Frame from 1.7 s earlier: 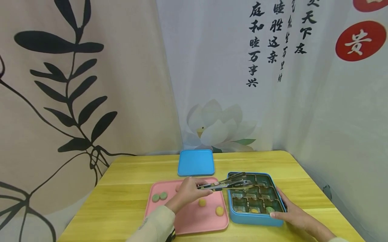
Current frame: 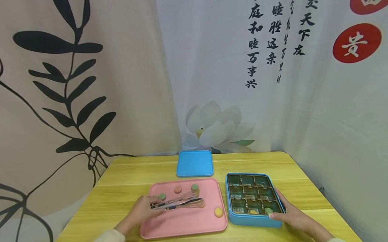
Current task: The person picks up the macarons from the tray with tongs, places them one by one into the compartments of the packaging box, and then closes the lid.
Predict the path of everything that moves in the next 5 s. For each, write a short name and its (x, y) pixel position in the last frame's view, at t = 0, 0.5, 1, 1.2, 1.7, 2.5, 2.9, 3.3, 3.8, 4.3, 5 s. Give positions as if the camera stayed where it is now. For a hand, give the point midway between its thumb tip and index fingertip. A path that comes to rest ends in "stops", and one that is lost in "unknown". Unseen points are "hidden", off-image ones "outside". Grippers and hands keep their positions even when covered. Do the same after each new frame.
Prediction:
metal tongs: (177, 202) (178, 205) (178, 206) (178, 206) (178, 205) (178, 203) (181, 199) (190, 193) (206, 185) (217, 188) (212, 185)
yellow macaron: (201, 203) (201, 203) (201, 203) (201, 203) (200, 202) (200, 201) (202, 196) (211, 189) (227, 182) (237, 188) (232, 195)
left hand: (160, 207) (161, 210) (162, 212) (162, 212) (163, 212) (162, 210) (165, 206) (173, 200) (190, 192) (200, 193) (195, 191)

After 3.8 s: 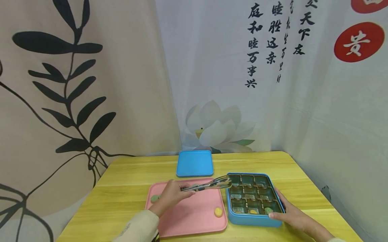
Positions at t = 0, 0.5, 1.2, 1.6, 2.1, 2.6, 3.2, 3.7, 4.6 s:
metal tongs: (206, 186) (217, 188) (212, 185) (203, 185) (197, 189) (194, 195) (193, 204) (194, 209) (195, 212)
yellow macaron: (227, 182) (237, 188) (232, 195) stops
left hand: (190, 192) (200, 193) (195, 191) (187, 190) (180, 195) (176, 200) (176, 208) (176, 215) (177, 217)

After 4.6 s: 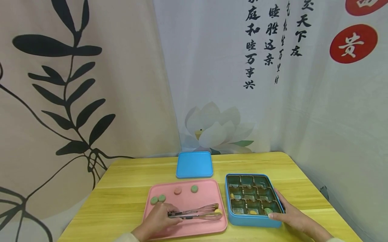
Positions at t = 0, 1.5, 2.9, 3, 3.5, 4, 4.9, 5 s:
metal tongs: (195, 213) (192, 204) (214, 187) (213, 187) (209, 186) (198, 183) (175, 192) (175, 193)
yellow macaron: (218, 212) (215, 199) (235, 197) stops
left hand: (177, 218) (176, 211) (198, 193) (197, 193) (193, 192) (182, 188) (159, 200) (159, 201)

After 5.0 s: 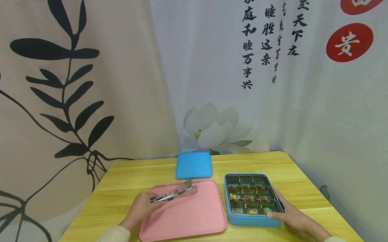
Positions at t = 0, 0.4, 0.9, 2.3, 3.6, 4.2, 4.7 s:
metal tongs: (174, 194) (175, 194) (175, 196) (194, 186) (228, 186) (203, 179) (172, 184)
green macaron: (193, 189) (193, 189) (194, 189) (213, 180) (249, 197) stops
left hand: (158, 202) (159, 202) (160, 202) (179, 193) (209, 194) (187, 186) (159, 191)

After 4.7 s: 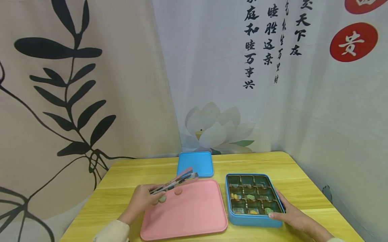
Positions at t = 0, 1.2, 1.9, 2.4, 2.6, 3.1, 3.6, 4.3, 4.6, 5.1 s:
metal tongs: (173, 184) (158, 198) (184, 187) (227, 184) (240, 186) (243, 185) (218, 182) (157, 193) (143, 202) (142, 204)
pink macaron: (178, 191) (177, 190) (202, 180) (246, 179) (260, 183) (264, 198) stops
left hand: (160, 190) (142, 208) (168, 195) (210, 190) (220, 193) (224, 190) (202, 188) (143, 201) (129, 210) (126, 213)

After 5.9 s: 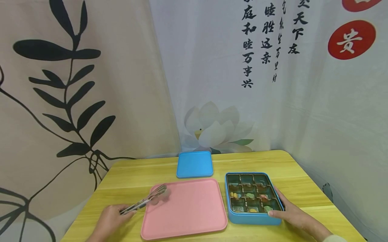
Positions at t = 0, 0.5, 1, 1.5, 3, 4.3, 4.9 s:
metal tongs: (144, 201) (182, 183) (213, 178) (213, 177) (132, 207) (162, 190) (215, 175)
green macaron: (163, 192) (201, 175) (232, 176) (234, 183) stops
green macaron: (155, 201) (155, 201) (155, 201) (155, 201) (155, 201) (181, 182) (233, 168)
left hand: (130, 210) (168, 191) (197, 186) (196, 185) (117, 218) (147, 200) (199, 183)

